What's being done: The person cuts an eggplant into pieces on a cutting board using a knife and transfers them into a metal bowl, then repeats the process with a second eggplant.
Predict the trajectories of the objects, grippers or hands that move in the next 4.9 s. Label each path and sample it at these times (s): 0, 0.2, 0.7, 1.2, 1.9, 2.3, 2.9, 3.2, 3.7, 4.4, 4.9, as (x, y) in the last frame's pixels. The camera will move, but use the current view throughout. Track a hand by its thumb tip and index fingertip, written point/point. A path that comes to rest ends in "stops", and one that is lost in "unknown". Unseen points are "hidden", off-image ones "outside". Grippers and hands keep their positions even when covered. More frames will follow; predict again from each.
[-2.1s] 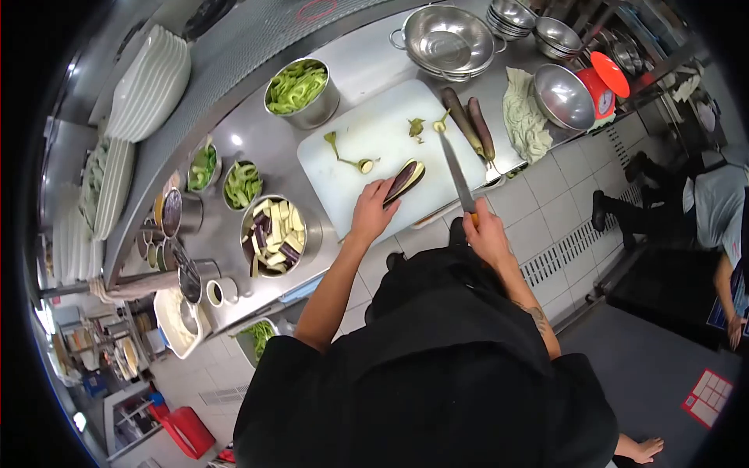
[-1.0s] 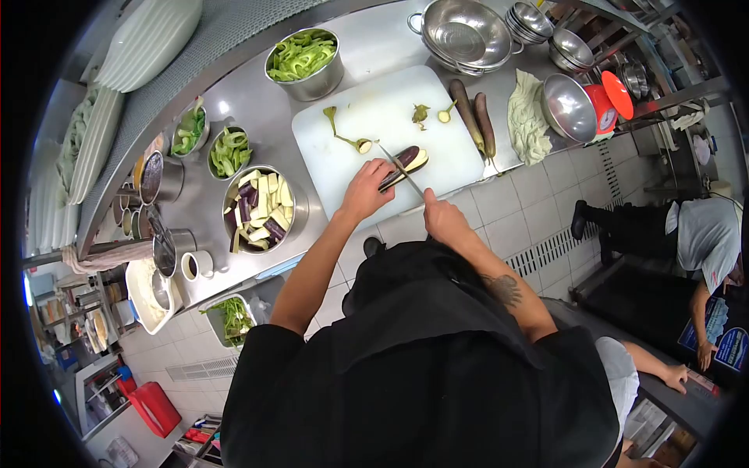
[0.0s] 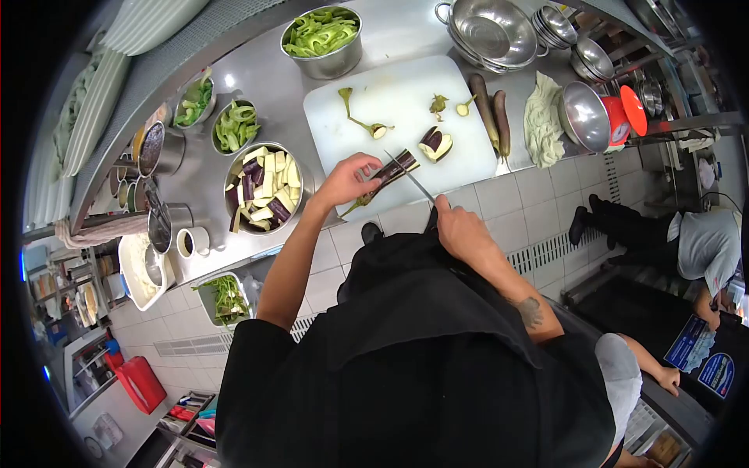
kitchen knife with orange handle: (426, 193) (425, 195) (421, 203) (423, 194) (403, 206) (402, 210) (436, 185) (463, 186) (473, 187) (454, 191) (434, 193)
dark purple eggplant: (386, 174) (386, 174) (386, 175) (394, 169) (364, 196) (361, 198) (310, 189) hidden hidden hidden hidden
handful of purple eggplant pieces: (435, 144) (435, 144) (435, 144) (435, 144) (435, 144) (435, 144) (435, 144) (435, 144) (435, 144) (448, 138) (413, 132)
pale eggplant wedge: hidden hidden hidden hidden hidden hidden (357, 207) (357, 207) (278, 191) hidden hidden
left hand: (377, 181)/(380, 165) (380, 185)/(386, 168) (381, 187)/(383, 171) (390, 185)/(389, 153) (367, 198)/(367, 184) (366, 198)/(364, 185) (318, 189)/(306, 171) (300, 181)/(288, 164) (303, 192)/(290, 176) (461, 154)/(454, 132) (429, 139)/(426, 126)
right hand: (445, 218)/(446, 205) (446, 220)/(445, 206) (441, 227)/(441, 218) (430, 203)/(435, 197) (420, 224)/(424, 213) (423, 231)/(425, 221) (439, 205)/(447, 201) (465, 206)/(473, 205) (475, 209)/(482, 211) (453, 191)/(453, 200) (428, 192)/(427, 197)

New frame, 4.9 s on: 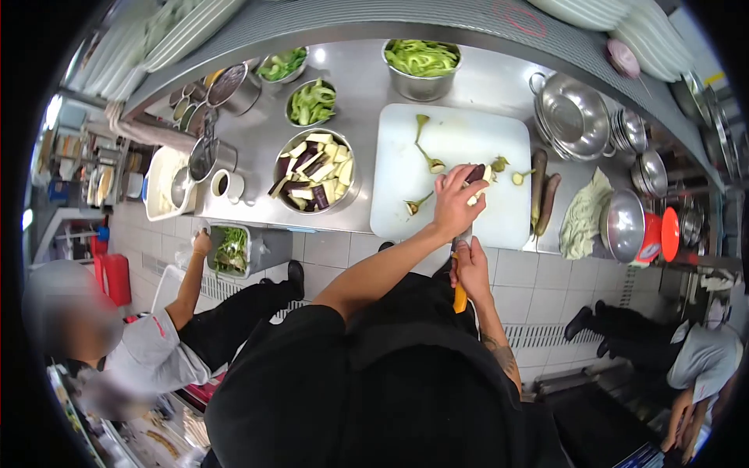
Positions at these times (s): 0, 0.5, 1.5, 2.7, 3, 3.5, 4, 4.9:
kitchen knife with orange handle: (462, 243) (383, 232) (478, 241) (500, 266) (500, 261) (500, 277) (495, 278) (489, 259)
long greenish-brown eggplant: (537, 187) (537, 187) (537, 187) (537, 187) (531, 196) (521, 175) (516, 167) (422, 206)
handful of purple eggplant pieces: (468, 183) (302, 170) hidden hidden hidden hidden hidden hidden
left hand: (479, 194)/(482, 181) (315, 165)/(304, 151) (321, 158)/(320, 137) (529, 176)/(534, 161) (557, 211)/(559, 197) (522, 183)/(535, 192) (534, 192)/(537, 172) (447, 218)/(452, 207)
right hand: (458, 240)/(455, 244) (388, 238)/(398, 243) (476, 267)/(480, 260) (499, 284)/(502, 282) (500, 287)/(502, 281) (501, 296)/(504, 293) (492, 296)/(492, 290) (489, 269)/(492, 261)

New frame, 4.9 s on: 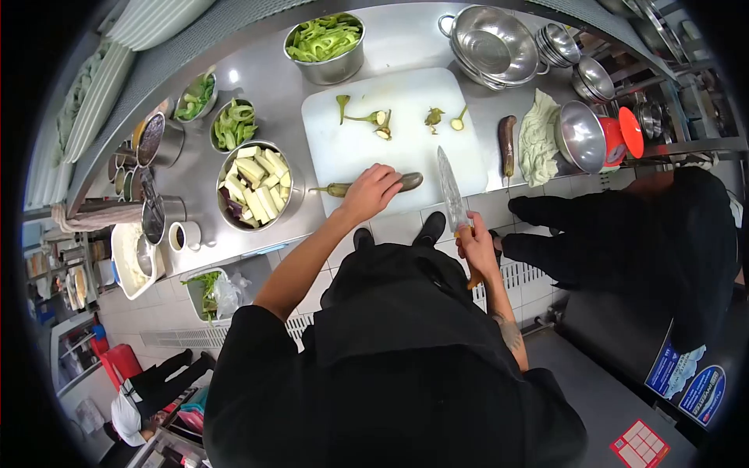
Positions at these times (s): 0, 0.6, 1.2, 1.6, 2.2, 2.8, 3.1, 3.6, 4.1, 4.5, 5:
kitchen knife with orange handle: (458, 213) (459, 216) (450, 209) (432, 212) (454, 214) (408, 209) (396, 212) (428, 226) (492, 248) (467, 223) (476, 212)
long greenish-brown eggplant: (372, 185) (385, 176) (382, 176) (398, 182) (412, 183) (411, 186) (410, 185) (417, 185) (425, 184) (401, 181) (401, 180)
left hand: (401, 187)/(401, 175) (404, 181)/(409, 174) (404, 181)/(409, 176) (407, 184)/(413, 178) (373, 180)/(376, 172) (375, 195)/(376, 188) (376, 197)/(377, 189) (382, 193)/(383, 186) (439, 190)/(441, 172) (418, 183)/(423, 167) (419, 184)/(425, 172)
right hand: (461, 222)/(461, 214) (464, 222)/(461, 200) (454, 211)/(448, 190) (437, 212)/(433, 195) (456, 217)/(453, 204) (410, 210)/(413, 194) (396, 210)/(400, 196) (436, 232)/(433, 219) (492, 257)/(495, 244) (475, 231)/(478, 216) (486, 222)/(484, 205)

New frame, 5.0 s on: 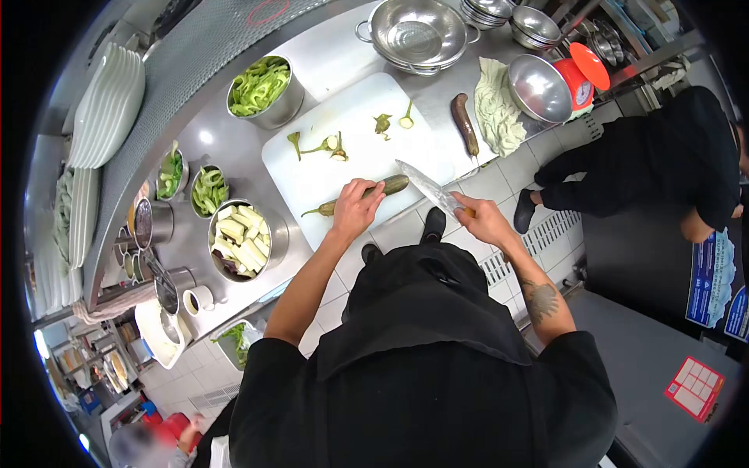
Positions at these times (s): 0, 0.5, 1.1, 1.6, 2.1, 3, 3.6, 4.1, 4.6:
kitchen knife with orange handle: (446, 202) (435, 195) (404, 209) (388, 207) (374, 220) (406, 225) (415, 209) (390, 200) (375, 216)
long greenish-brown eggplant: (364, 195) (362, 195) (367, 198) (371, 195) (359, 202) (342, 198) (350, 192) (350, 193) (337, 208)
left hand: (382, 194)/(384, 181) (382, 195)/(382, 180) (365, 202)/(368, 188) (340, 211)/(346, 204) (326, 227)/(326, 219) (314, 232)/(312, 222) (355, 199)/(349, 178) (356, 197)/(353, 180) (335, 221)/(334, 203)
right hand: (458, 209)/(454, 192) (446, 201)/(444, 186) (405, 209)/(398, 198) (385, 216)/(377, 202) (377, 221)/(375, 207) (416, 230)/(408, 220) (425, 222)/(431, 214) (411, 216)/(411, 207) (395, 229)/(395, 219)

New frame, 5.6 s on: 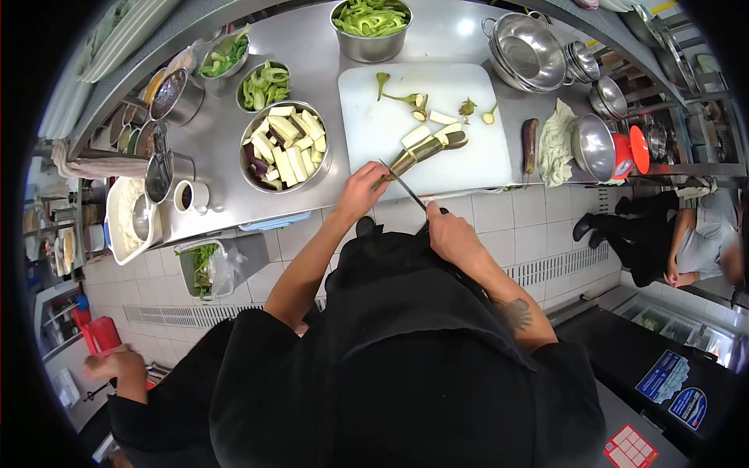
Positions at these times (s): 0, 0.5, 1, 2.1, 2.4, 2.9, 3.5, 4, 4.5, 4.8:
kitchen knife with orange handle: (418, 200) (450, 189) (479, 194) (486, 179) (501, 163) (497, 133) (492, 137) stops
long greenish-brown eggplant: (396, 167) (409, 154) hidden hidden hidden hidden hidden hidden hidden hidden
handful of greenish eggplant pieces: hidden hidden (420, 138) (267, 140) (273, 137) (273, 137) (273, 137) (273, 137) hidden hidden
few eggplant end pieces: (451, 137) (451, 137) (451, 137) (451, 137) (451, 137) (451, 137) (453, 131) (444, 131) (295, 142) (288, 143)
pale eggplant wedge: hidden hidden hidden hidden hidden hidden (282, 196) (275, 210) (230, 162) (238, 152)
left hand: (386, 180)/(387, 170) (399, 165)/(386, 137) (433, 149)/(436, 131) (258, 143)/(237, 134) (235, 146)/(233, 134) (222, 180)/(232, 170) (281, 192)/(268, 183) (269, 206)/(262, 204) (204, 157)/(213, 150) (209, 144)/(220, 137)
right hand: (437, 222)/(437, 214) (448, 205)/(455, 202) (478, 211)/(484, 216) (481, 190)/(490, 194) (495, 168)/(507, 165) (485, 163)/(502, 153) (455, 142)/(443, 115) (446, 139)/(440, 124) (297, 148)/(292, 123) (288, 153)/(284, 124)

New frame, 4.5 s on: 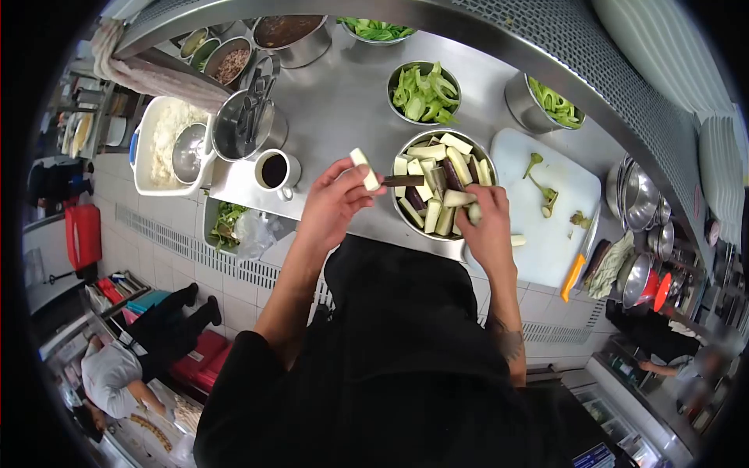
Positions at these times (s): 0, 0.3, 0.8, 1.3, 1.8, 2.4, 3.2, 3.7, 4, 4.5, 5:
few eggplant end pieces: (463, 204) (459, 203) (447, 175) hidden hidden hidden hidden hidden hidden hidden hidden
pale eggplant wedge: (364, 170) (385, 168) (393, 161) (326, 179) (326, 179) (326, 179) (333, 178) (412, 170) (414, 170) hidden hidden
pale eggplant wedge: (517, 240) (517, 240) (517, 240) (517, 240) (517, 240) (517, 240) (517, 240) (514, 235) (519, 229) (482, 184) hidden
thick eggplant chunk: hidden hidden hidden (434, 166) (494, 209) (491, 222) (472, 211) (472, 211) (472, 211) hidden hidden
left hand: (358, 168)/(365, 157) (376, 158)/(383, 147) (393, 168)/(388, 127) (402, 142)/(402, 121) (429, 143)/(430, 131) (426, 155)/(433, 146) (322, 180)/(331, 167) (408, 175)/(400, 162) (424, 196)/(417, 152) (452, 191)/(464, 146) (448, 177)/(464, 152)
right hand: (464, 213)/(474, 186) (457, 217)/(471, 186) (418, 188)/(435, 171) (432, 184)/(452, 173) (486, 215)/(510, 213) (484, 227)/(510, 225) (521, 219)/(528, 210) (510, 229)/(516, 225) (513, 225)/(524, 222) (464, 192)/(481, 176) (451, 181)/(473, 162)

